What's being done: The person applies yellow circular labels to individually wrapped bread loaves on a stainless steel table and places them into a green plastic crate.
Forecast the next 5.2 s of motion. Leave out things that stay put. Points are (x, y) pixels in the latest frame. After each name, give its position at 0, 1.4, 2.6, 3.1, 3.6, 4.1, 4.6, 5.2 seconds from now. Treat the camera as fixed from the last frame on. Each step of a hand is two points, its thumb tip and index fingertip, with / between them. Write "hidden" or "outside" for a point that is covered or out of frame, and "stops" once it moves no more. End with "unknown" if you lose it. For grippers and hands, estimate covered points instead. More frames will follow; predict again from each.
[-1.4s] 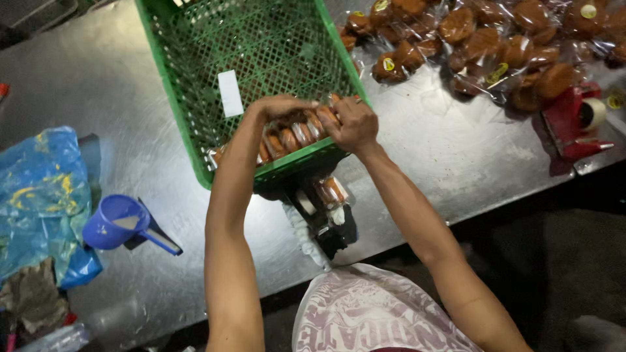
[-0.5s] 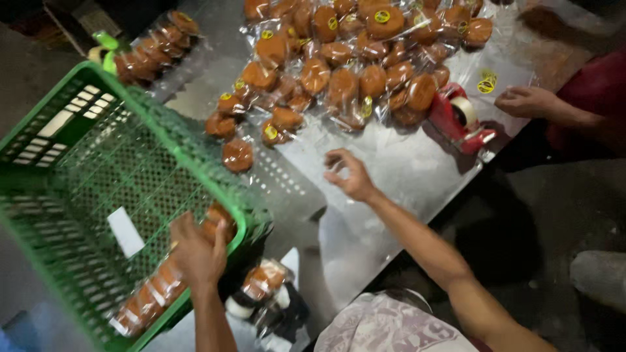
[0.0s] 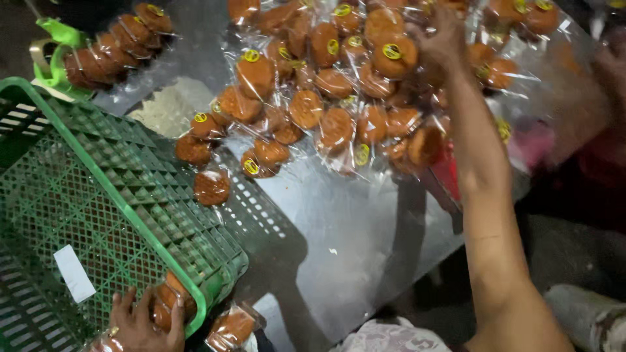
row of wrapped bread loaves: (147, 318) outside outside stops
wrapped round bread loaf: (394, 56) (288, 238) (285, 222) stops
left hand: (181, 299)/(153, 287) (175, 313)/(136, 299) outside outside outside outside outside outside
right hand: (405, 27)/outside (294, 211)/(322, 185) outside outside outside outside outside outside

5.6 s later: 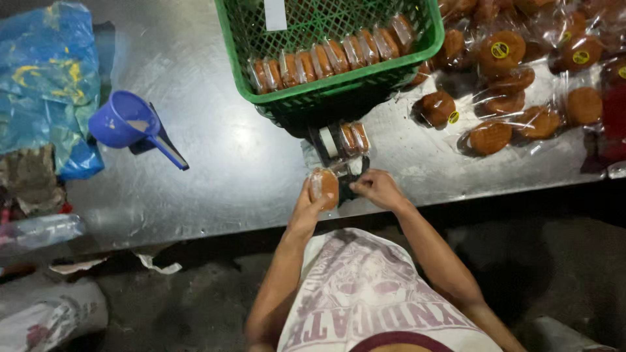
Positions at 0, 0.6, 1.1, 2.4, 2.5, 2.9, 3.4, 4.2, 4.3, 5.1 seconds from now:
wrapped round bread loaf: (324, 189) (368, 187) (373, 124) stops
wrapped round bread loaf: (436, 108) (436, 108) (442, 107) (370, 174) (373, 182) (367, 183) (389, 173) (412, 159) (408, 174) (332, 180)
left hand: (331, 192)/(320, 169) (350, 171)/(362, 166) (446, 133)/(446, 93) (380, 184)/(376, 164) (382, 187)/(376, 168) (378, 187)/(370, 175) (371, 147)/(384, 146) (409, 149)/(405, 148) (403, 154)/(399, 154) (328, 179)/(324, 168)
right hand: (350, 182)/(358, 185) (373, 185)/(376, 163) (385, 165)/(389, 146) (375, 147)/(381, 151) (381, 156)/(391, 135) (410, 141)/(409, 136) (417, 143)/(428, 134) (418, 151)/(417, 143) (417, 156)/(416, 151) (336, 153)/(341, 158)

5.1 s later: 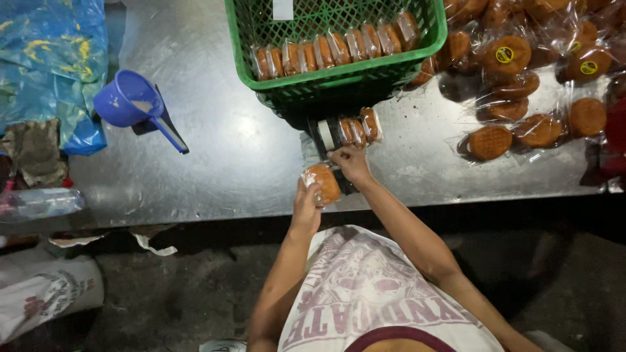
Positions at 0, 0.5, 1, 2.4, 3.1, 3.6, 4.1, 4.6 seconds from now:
wrapped round bread loaf: (322, 184) (337, 178) (387, 156) (386, 130) stops
wrapped round bread loaf: (423, 72) (423, 72) (423, 72) (375, 185) (378, 193) (391, 190) (356, 186) (304, 185)
left hand: (318, 183)/(316, 171) (347, 191)/(339, 163) (362, 140)/(369, 140) (378, 178)/(376, 169) (375, 176)/(362, 158) (386, 174)/(382, 167) (353, 173)/(344, 165) (300, 182)/(298, 170)
right hand: (329, 156)/(334, 162) (353, 190)/(359, 193) (390, 158)/(400, 143) (391, 153)/(390, 147) (382, 175)/(375, 166) (396, 176)/(395, 169) (362, 188)/(356, 176) (323, 170)/(327, 171)

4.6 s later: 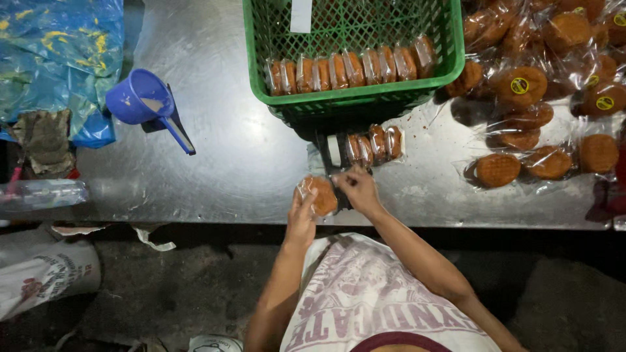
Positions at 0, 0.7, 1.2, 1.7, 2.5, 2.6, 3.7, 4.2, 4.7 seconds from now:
wrapped round bread loaf: (318, 196) (401, 208) (435, 150) stops
wrapped round bread loaf: (497, 170) (497, 170) (497, 170) (493, 171) (400, 168) (400, 187) (416, 200) (391, 199) (355, 189)
left hand: (313, 192)/(312, 179) (387, 198)/(396, 193) (441, 144)/(445, 138) (451, 166)/(446, 175) (398, 172)/(394, 154) (399, 175)/(400, 165) (428, 184)/(424, 180) (391, 180)/(387, 184) (347, 187)/(348, 174)
right hand: (336, 181)/(340, 181) (401, 203)/(412, 185) (413, 168)/(423, 150) (487, 178)/(515, 155) (418, 160)/(419, 154) (418, 166)/(418, 168) (440, 174)/(441, 166) (396, 184)/(398, 193) (358, 169)/(363, 171)

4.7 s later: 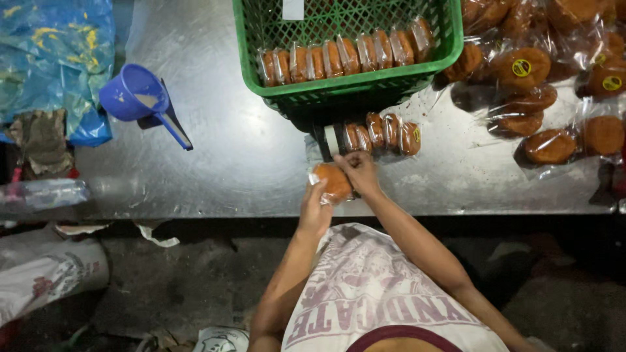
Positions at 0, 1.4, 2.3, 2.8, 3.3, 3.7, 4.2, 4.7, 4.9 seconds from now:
wrapped round bread loaf: (332, 183) (422, 140) stops
wrapped round bread loaf: (529, 99) (529, 99) (414, 176) (383, 174) (386, 191) (390, 192) (352, 193) (309, 182) (310, 178)
left hand: (322, 182)/(324, 169) (437, 138)/(445, 130) (417, 181)/(412, 165) (377, 157)/(382, 157) (396, 177)/(389, 174) (385, 169)/(382, 167) (353, 177)/(341, 172) (310, 181)/(306, 169) (316, 185)/(310, 166)
right hand: (335, 162)/(341, 165) (416, 158)/(424, 149) (437, 157)/(438, 144) (398, 169)/(417, 150) (405, 165)/(402, 159) (395, 175)/(395, 168) (361, 191)/(353, 177) (327, 169)/(331, 169) (347, 182)/(355, 184)

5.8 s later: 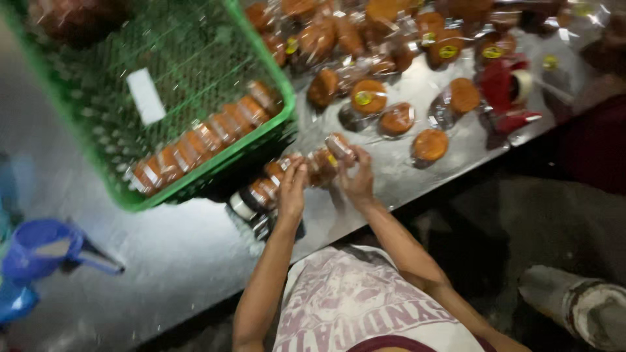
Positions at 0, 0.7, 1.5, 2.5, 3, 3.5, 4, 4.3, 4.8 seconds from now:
wrapped round bread loaf: (340, 150) (340, 163) (334, 152) stops
wrapped round bread loaf: (430, 145) (398, 169) (288, 226) (292, 229) (253, 251) (240, 256) (308, 235) (364, 142) (350, 149)
left hand: (305, 169)/(307, 160) (359, 180)/(350, 167) (275, 208)/(285, 200) (283, 214)/(283, 218) (248, 247)/(249, 231) (255, 256)/(238, 237) (299, 221)/(317, 217) (320, 171)/(321, 160) (358, 160)/(356, 148)
right hand: (337, 166)/(353, 149) (397, 171)/(403, 151) (294, 215)/(300, 187) (293, 212)/(302, 215) (259, 220)/(269, 218) (282, 230)/(292, 227) (318, 244)/(308, 212) (359, 155)/(379, 139) (392, 135)/(401, 111)

